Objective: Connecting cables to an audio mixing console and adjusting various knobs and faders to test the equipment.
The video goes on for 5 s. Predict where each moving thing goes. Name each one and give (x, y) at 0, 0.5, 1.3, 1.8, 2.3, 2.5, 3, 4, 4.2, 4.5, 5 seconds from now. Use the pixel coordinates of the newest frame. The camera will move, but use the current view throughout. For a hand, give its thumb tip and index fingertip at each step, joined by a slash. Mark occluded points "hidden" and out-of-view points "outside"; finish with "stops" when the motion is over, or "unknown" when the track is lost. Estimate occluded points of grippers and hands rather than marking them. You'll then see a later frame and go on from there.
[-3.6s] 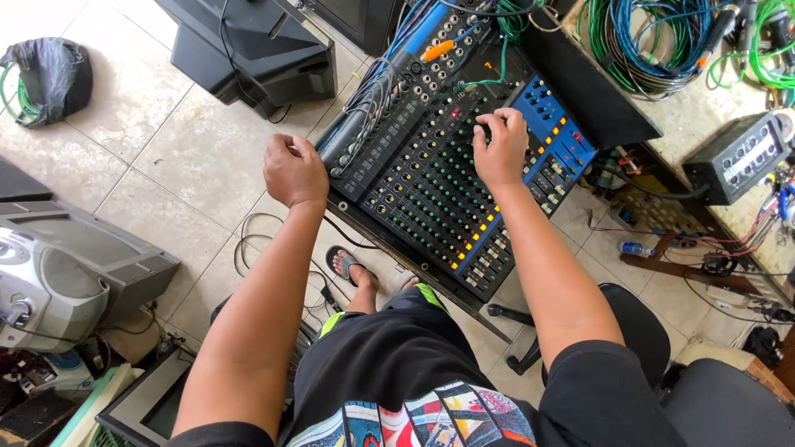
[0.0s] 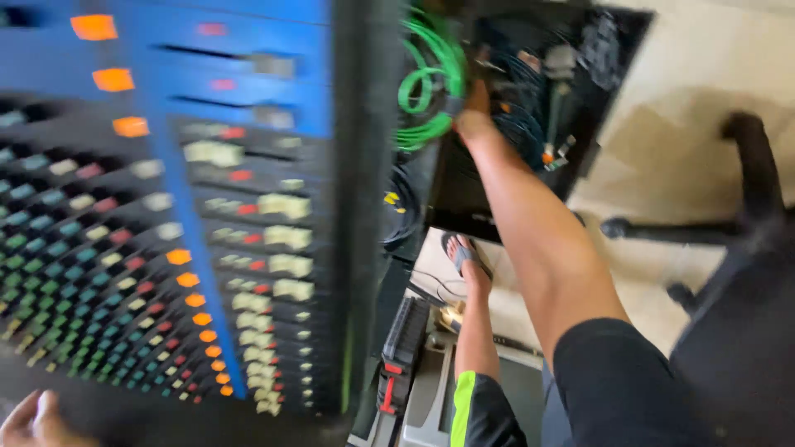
right hand: (448, 87)/(444, 80) (457, 83)/(461, 85) (542, 332)/(543, 336) outside outside outside outside/(91, 442) (116, 423)/(163, 401) (113, 420)/(155, 397) (114, 418)/(149, 403) (98, 425)/(118, 441)

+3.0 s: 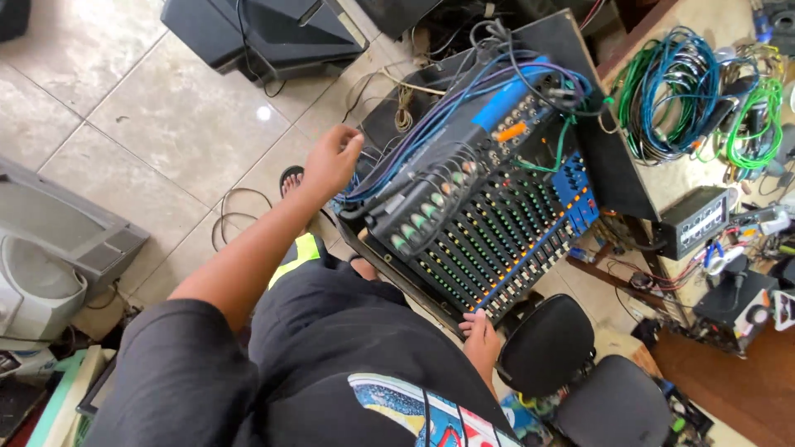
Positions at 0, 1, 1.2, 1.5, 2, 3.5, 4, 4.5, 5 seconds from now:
left hand: (361, 136)/(360, 140) (500, 74)/(502, 61) (491, 69)/(494, 63) (518, 81)/(499, 63) (529, 91)/(507, 70) stops
right hand: (483, 313)/(461, 317) (478, 308)/(460, 309) (475, 307)/(460, 306) (472, 307)/(460, 308) (474, 308)/(462, 321) (477, 311)/(465, 321) (476, 310)/(464, 320) (475, 311)/(464, 322) (475, 296)/(473, 292)

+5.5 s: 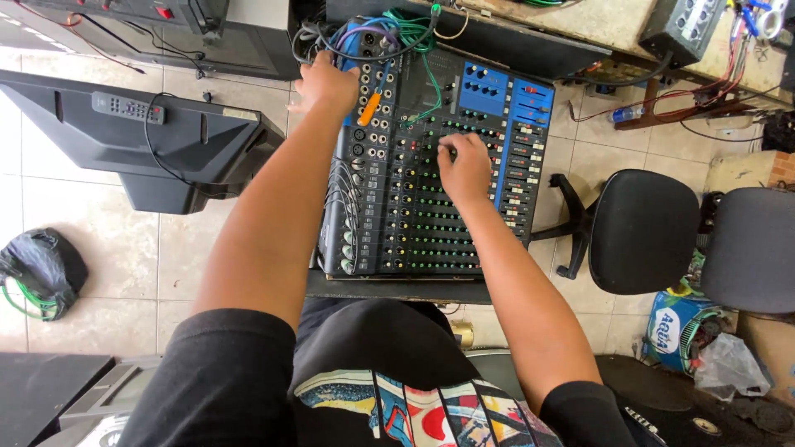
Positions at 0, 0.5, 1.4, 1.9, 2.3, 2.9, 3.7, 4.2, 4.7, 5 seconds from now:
right hand: (439, 148)/(437, 145) (417, 157)/(414, 145) (420, 158)/(415, 144) (420, 158)/(414, 143) (420, 160)/(415, 147) (425, 152)/(419, 138) (422, 134)/(426, 142) (508, 273)/(508, 271) (504, 275)/(499, 277) (504, 276)/(498, 277)

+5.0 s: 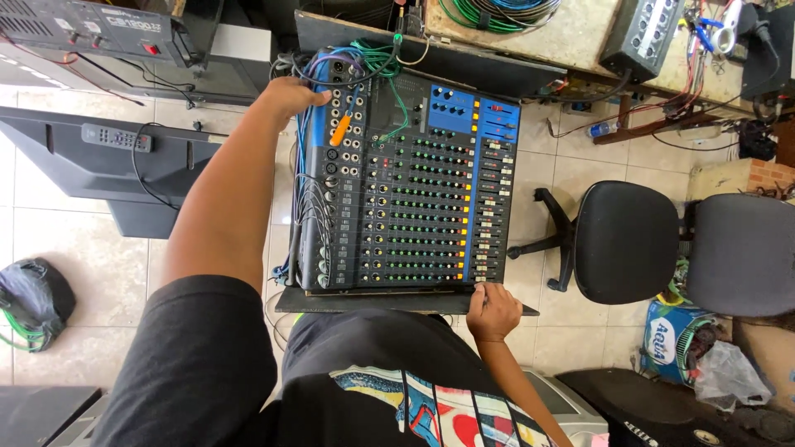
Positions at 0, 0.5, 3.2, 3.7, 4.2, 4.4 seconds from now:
left hand: (331, 96)/(296, 85) (264, 118)/(254, 119) unknown
right hand: (482, 289)/(477, 290) (475, 294)/(472, 290) (479, 238)/(476, 231) (552, 271)/(553, 277) (573, 239)/(567, 235) (580, 218)/(575, 214)

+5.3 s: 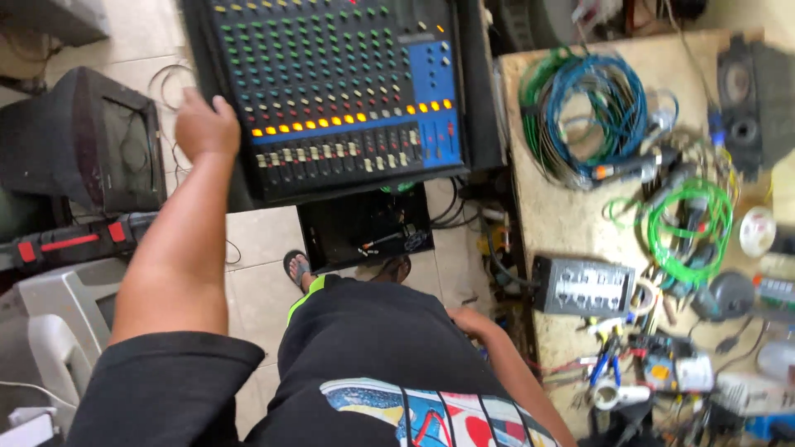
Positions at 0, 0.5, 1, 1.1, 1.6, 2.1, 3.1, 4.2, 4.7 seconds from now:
left hand: (220, 100)/(191, 91) (217, 108)/(194, 96) (217, 108)/(200, 102) (216, 108)/(199, 104) (215, 108)/(204, 112) stops
right hand: (430, 304)/(445, 317) (379, 218)/(383, 203) (375, 165)/(371, 150) (415, 104)/(411, 92) outside outside outside outside outside

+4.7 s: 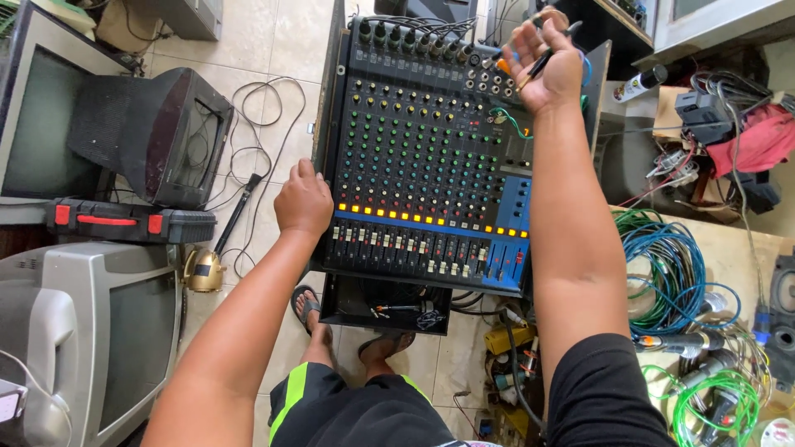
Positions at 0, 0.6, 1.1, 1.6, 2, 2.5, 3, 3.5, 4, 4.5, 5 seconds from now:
black audio cable with jack plug: (540, 63) (510, 68) (509, 69) (505, 69) (502, 66) (497, 87) (505, 71) (499, 71) (495, 73) (493, 71) (538, 88)
right hand: (550, 26)/(536, 21) (478, 61)/(489, 54) (473, 68)/(485, 58) (467, 68)/(483, 68) (468, 72)/(480, 70) (507, 69)/(509, 73) (490, 74)/(496, 64) (483, 75)/(489, 69) (480, 76)/(485, 69) (477, 74)/(482, 68) (567, 119)/(577, 118)

